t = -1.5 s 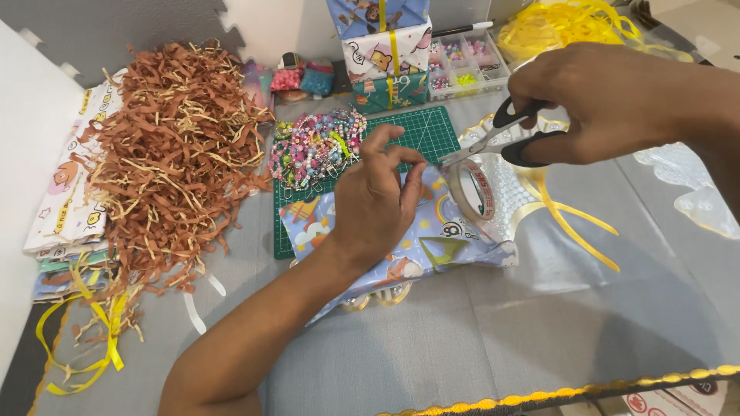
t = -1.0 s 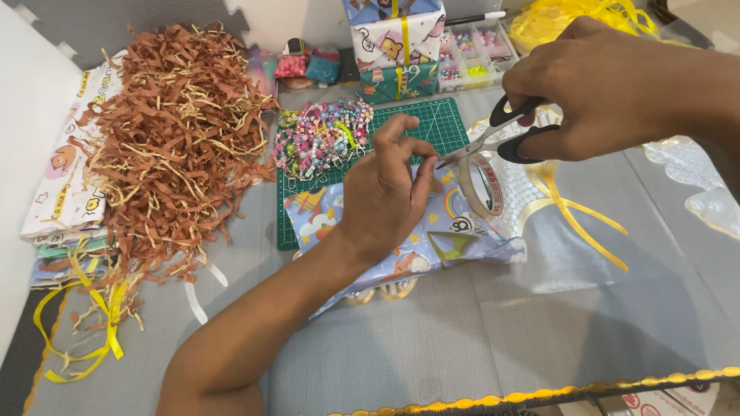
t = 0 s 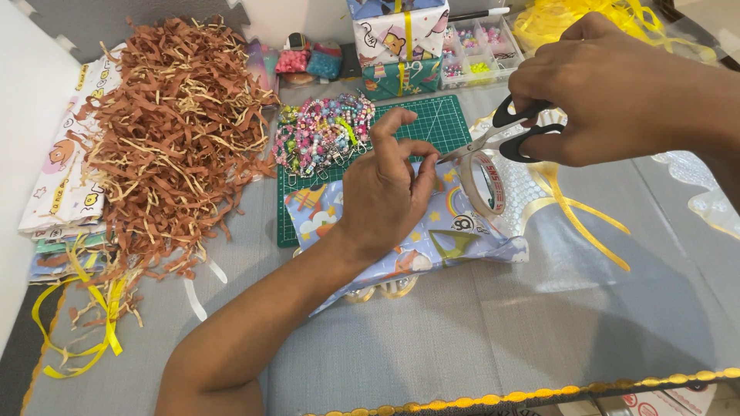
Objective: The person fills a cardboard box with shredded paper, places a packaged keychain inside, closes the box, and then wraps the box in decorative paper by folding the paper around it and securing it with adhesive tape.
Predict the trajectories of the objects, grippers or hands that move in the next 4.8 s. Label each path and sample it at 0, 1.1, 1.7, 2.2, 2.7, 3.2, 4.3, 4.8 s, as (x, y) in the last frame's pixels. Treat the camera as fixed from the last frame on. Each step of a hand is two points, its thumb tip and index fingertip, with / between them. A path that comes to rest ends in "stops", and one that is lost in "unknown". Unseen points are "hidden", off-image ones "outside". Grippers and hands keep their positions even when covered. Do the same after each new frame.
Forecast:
black-handled scissors: (494, 139) (514, 141) (591, 111) (600, 137) (594, 139) stops
roll of clear tape: (484, 184) (485, 188) (570, 147) (579, 154) stops
piece of clear tape: (443, 158) (430, 146) (437, 151) (444, 152) (442, 153) (446, 157) (453, 167) (445, 174)
left hand: (431, 156)/(409, 121) (417, 150)/(394, 126) (425, 155)/(404, 123) (433, 155)/(405, 129) (433, 156)/(406, 126) (438, 158)/(411, 126) (447, 172)/(413, 100) (438, 179)/(434, 154)
right hand: (528, 157)/(536, 121) (523, 161)/(521, 147) (583, 126)/(604, 105) (599, 150)/(625, 136) (582, 122)/(582, 113) (453, 164)/(453, 152) (465, 168)/(469, 164) (444, 294)/(470, 270)

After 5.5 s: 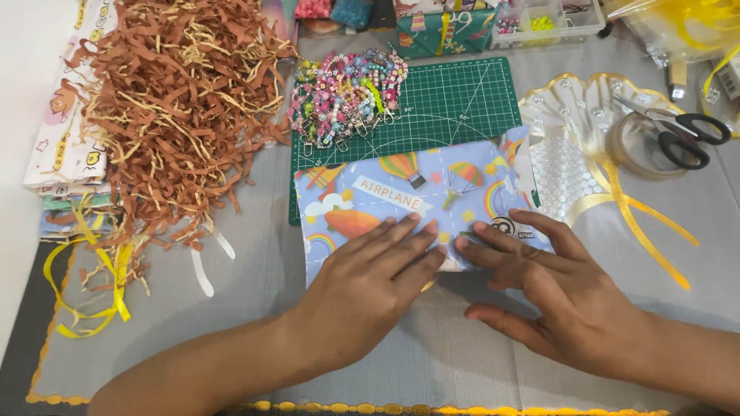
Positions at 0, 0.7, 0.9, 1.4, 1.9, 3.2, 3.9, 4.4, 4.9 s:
box in blue airplane-print wrapping paper: (419, 210) (414, 210) (413, 211) (412, 210) (411, 209) (412, 210) (417, 211) (445, 209) (444, 185)
left hand: (421, 274)/(439, 253) (436, 291)/(460, 264) (440, 299)/(459, 269) (443, 301)/(456, 267) (443, 295)/(452, 268) (438, 293)/(453, 268) (432, 279)/(465, 251) (420, 249)/(449, 231) (370, 200)/(373, 150)
right hand: (470, 314)/(485, 277) (497, 261)/(505, 263) (498, 257)/(505, 262) (478, 272)/(485, 274) (474, 292)/(474, 267) (461, 257)/(479, 269) (519, 169)/(497, 120) (510, 215)/(520, 217) (488, 220)/(487, 162)

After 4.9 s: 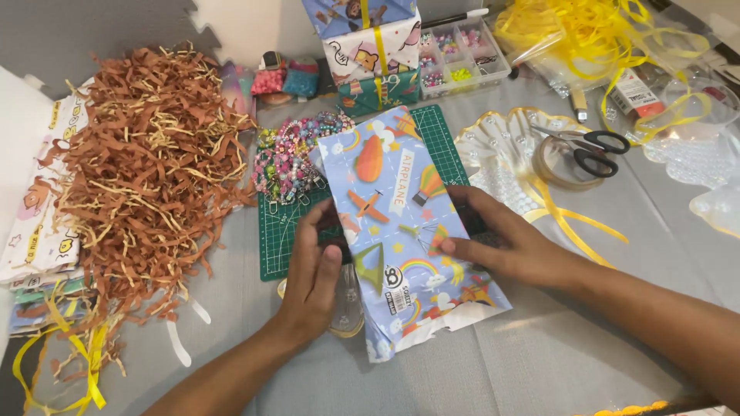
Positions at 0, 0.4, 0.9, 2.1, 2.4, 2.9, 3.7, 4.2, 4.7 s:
box in blue airplane-print wrapping paper: (401, 223) (398, 212) (393, 205) (398, 198) (397, 198) (397, 196) (390, 197) stops
left hand: (329, 247)/(329, 202) (388, 281)/(324, 197) (381, 278)/(340, 210) (372, 296)/(392, 281) (377, 282)/(375, 290) (371, 300)/(386, 301) (393, 285)/(393, 291) (400, 270)/(385, 271) (414, 280)/(338, 217)
right hand: (440, 249)/(433, 198) (447, 251)/(442, 179) (433, 264)/(426, 210) (418, 370)/(395, 303) (417, 369)/(393, 302) (413, 368)/(394, 303) (408, 278)/(400, 238) (397, 300)/(400, 239) (390, 264)/(405, 246)

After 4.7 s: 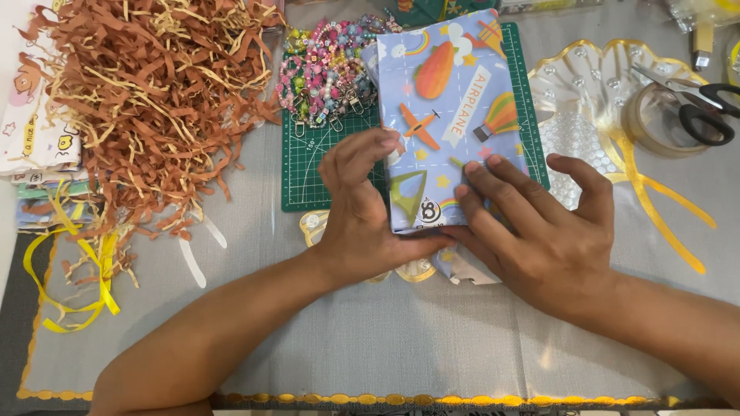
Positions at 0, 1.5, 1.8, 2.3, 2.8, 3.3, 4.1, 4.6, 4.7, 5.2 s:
left hand: (460, 235)/(388, 149) (437, 229)/(397, 192) (403, 267)/(419, 269) (451, 293)/(426, 252) (444, 258)/(450, 249) (446, 250)/(452, 239) (458, 273)/(450, 272) stops
right hand: (441, 216)/(465, 196) (449, 205)/(466, 204) (457, 200)/(467, 204) (464, 194)/(471, 206) (464, 189)/(474, 202) (459, 202)/(468, 202) (451, 227)/(474, 191) (453, 242)/(475, 193) (451, 239)/(473, 193) (452, 233)/(476, 197)

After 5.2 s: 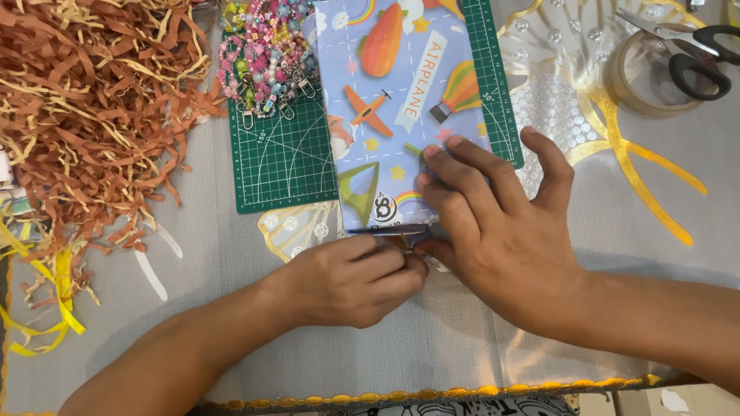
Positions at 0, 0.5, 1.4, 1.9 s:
left hand: (415, 276)/(414, 263) (413, 300)/(405, 289) (382, 275)/(362, 274) (366, 292)/(358, 289)
right hand: (413, 226)/(433, 187) (411, 232)/(429, 183) (402, 238)/(429, 185) (406, 240)/(431, 183)

